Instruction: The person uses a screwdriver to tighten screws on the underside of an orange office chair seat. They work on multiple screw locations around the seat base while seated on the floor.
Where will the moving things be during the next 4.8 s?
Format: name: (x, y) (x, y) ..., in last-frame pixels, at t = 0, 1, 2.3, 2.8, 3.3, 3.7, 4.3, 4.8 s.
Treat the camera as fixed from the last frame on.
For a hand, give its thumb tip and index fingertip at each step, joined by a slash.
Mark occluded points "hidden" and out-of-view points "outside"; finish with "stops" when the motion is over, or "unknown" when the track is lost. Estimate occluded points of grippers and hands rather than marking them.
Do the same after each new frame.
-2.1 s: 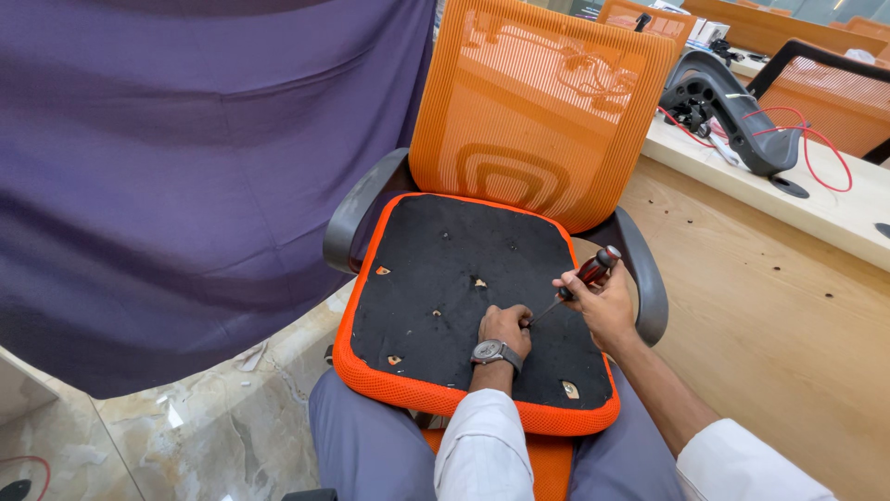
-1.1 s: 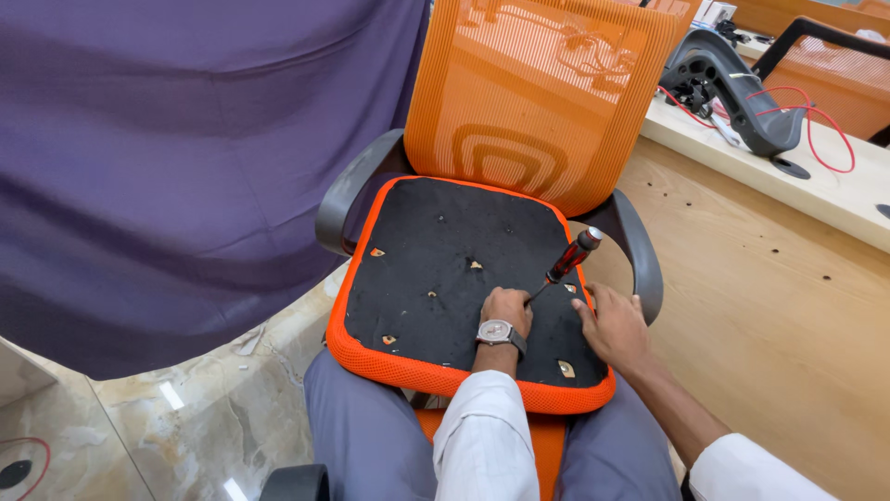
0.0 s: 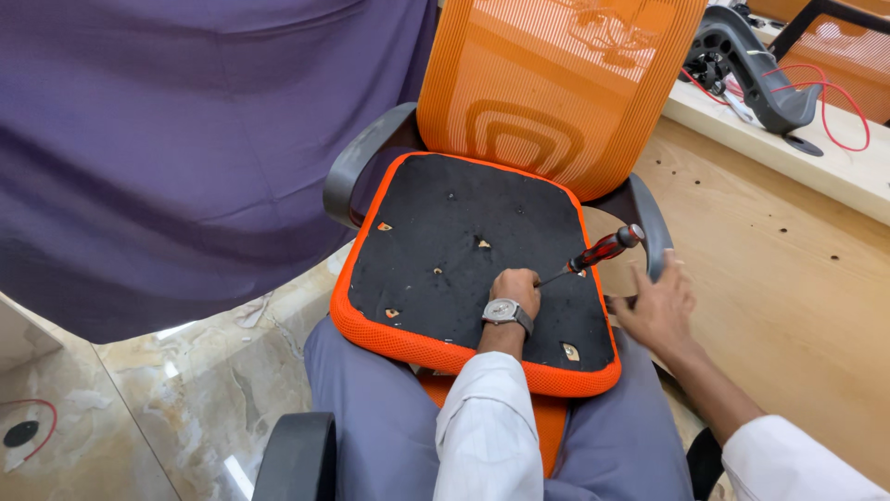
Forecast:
red and black screwdriver: (595, 253) (577, 229) (566, 241) (570, 247) (581, 243) (578, 243) (589, 252) (585, 249)
right hand: (609, 300)/(630, 257) (565, 400)/(533, 336) (559, 249)/(562, 219) (561, 260)/(568, 225) (559, 240)/(577, 244) (591, 245)/(607, 196) (604, 257)/(620, 213) (590, 253)/(609, 211)

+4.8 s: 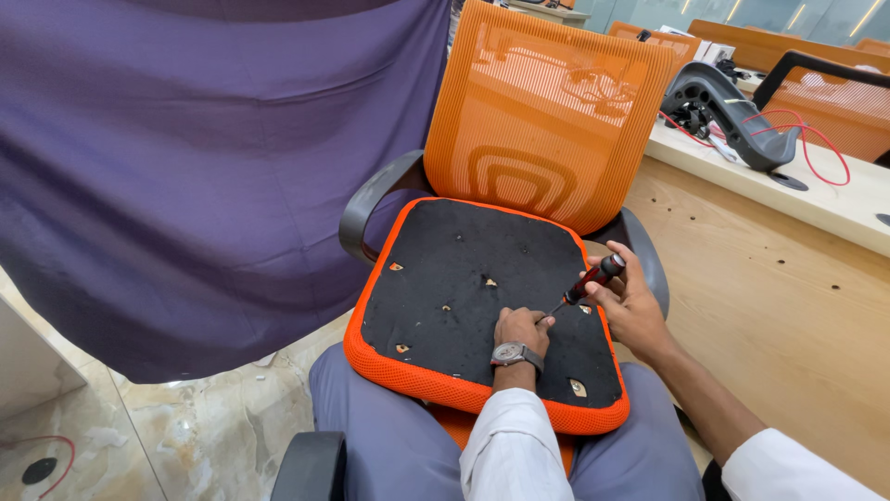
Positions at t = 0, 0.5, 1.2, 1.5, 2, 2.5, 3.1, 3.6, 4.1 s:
red and black screwdriver: (587, 283) (596, 293) (596, 294) (598, 294) (600, 294) (601, 298) (606, 295) (604, 293) (598, 291)
left hand: (553, 318)/(546, 318) (551, 318)/(548, 318) (535, 327)/(544, 311) (538, 323)/(545, 314) (537, 327)/(542, 317) (540, 334)/(545, 324) (531, 332)/(544, 321) (536, 334)/(544, 320) (539, 326)/(544, 316)
right hand: (592, 286)/(608, 246) (591, 300)/(598, 277) (597, 298)/(607, 270) (594, 297)/(610, 268) (597, 299)/(622, 260) (594, 298)/(620, 265) (602, 286)/(622, 266) (604, 288)/(620, 278) (602, 296)/(609, 267)

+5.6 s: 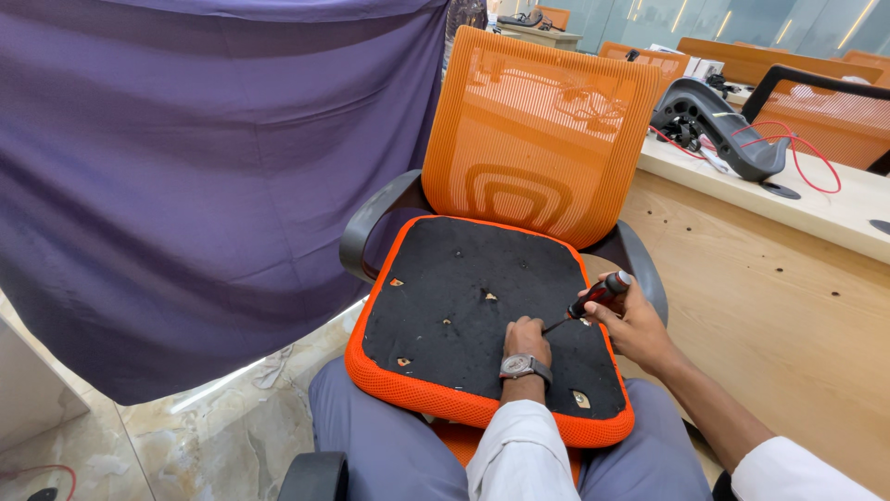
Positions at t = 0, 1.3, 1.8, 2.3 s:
orange seat cushion with black underside: (487, 321) (485, 324) (496, 334) (494, 341)
left hand: (539, 337)/(543, 327) (548, 443)/(550, 366) (592, 417)/(590, 399) (572, 344)/(558, 323)
right hand: (593, 305)/(603, 280) (594, 294)/(605, 261) (600, 290)/(606, 250) (603, 282)/(610, 242)

